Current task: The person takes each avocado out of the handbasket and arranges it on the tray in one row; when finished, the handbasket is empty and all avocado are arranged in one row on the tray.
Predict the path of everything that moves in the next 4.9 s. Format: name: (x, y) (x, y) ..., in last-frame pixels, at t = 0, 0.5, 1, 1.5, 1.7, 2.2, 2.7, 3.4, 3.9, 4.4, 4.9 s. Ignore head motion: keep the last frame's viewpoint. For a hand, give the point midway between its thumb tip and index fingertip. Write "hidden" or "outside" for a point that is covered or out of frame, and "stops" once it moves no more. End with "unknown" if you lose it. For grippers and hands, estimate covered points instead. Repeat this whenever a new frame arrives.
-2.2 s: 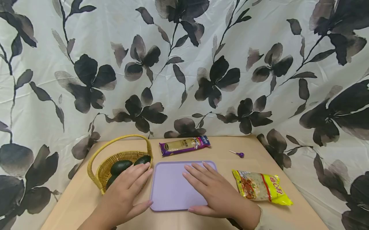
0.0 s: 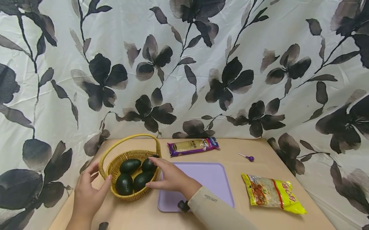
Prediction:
dark green avocado: (142, 181) (142, 181) (140, 181) (138, 182) (138, 182) (138, 181) (138, 182) (144, 171) (155, 171) (168, 176) (171, 183)
right hand: (145, 171) (137, 174) (133, 179) (132, 185) (132, 185) (133, 185) (134, 186) (137, 174) (149, 173) (162, 179) (166, 185)

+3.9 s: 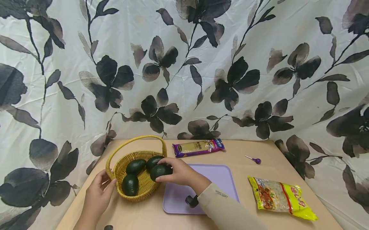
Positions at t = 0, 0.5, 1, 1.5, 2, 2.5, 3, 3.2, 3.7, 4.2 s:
dark green avocado: (161, 172) (173, 177) (176, 184) (172, 183) stops
right hand: (155, 174) (167, 180) (171, 186) (170, 184) (169, 182) (165, 175) (158, 169) (155, 166) (146, 163) (145, 165)

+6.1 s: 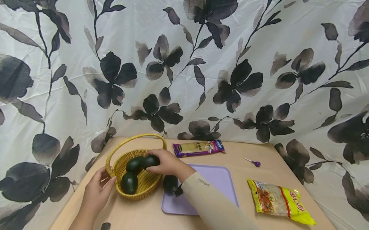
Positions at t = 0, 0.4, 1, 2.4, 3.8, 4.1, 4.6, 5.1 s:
dark green avocado: (151, 162) (160, 162) (179, 163) (186, 180) stops
right hand: (144, 162) (153, 163) (173, 164) (180, 180) (177, 176) (169, 171) (151, 168) (137, 173)

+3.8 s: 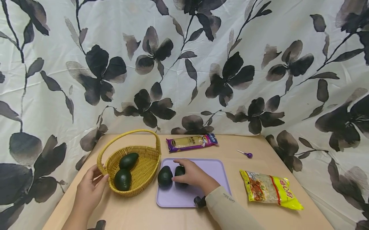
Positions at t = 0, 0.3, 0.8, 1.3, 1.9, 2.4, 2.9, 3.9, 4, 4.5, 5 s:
dark green avocado: (123, 180) (123, 180) (123, 180) (123, 180) (123, 180) (120, 179) (121, 180) (131, 171) (133, 170) (147, 167) (161, 164)
right hand: (171, 171) (163, 166) (145, 164) (130, 170) (121, 176) (118, 182) (118, 182) (126, 173) (127, 171) (141, 168) (157, 164)

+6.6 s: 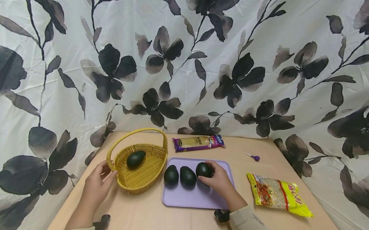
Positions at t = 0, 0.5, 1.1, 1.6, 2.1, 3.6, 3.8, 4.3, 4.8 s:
dark green avocado: (204, 171) (203, 176) stops
right hand: (201, 170) (199, 175) (203, 174) (195, 163) (177, 157) (145, 155) (141, 154) (138, 153) (135, 155)

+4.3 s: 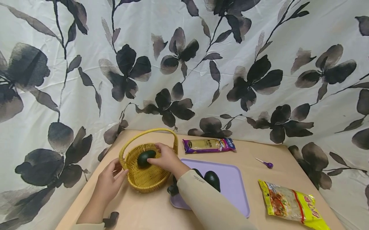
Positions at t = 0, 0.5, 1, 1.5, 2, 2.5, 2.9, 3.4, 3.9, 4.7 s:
dark green avocado: (146, 158) (146, 158) (143, 158) (139, 162) (138, 168) (143, 167) (149, 162) (161, 158) (176, 158) (206, 160)
right hand: (149, 152) (145, 155) (141, 159) (139, 163) (133, 170) (140, 169) (145, 163) (156, 157) (171, 157) (202, 160)

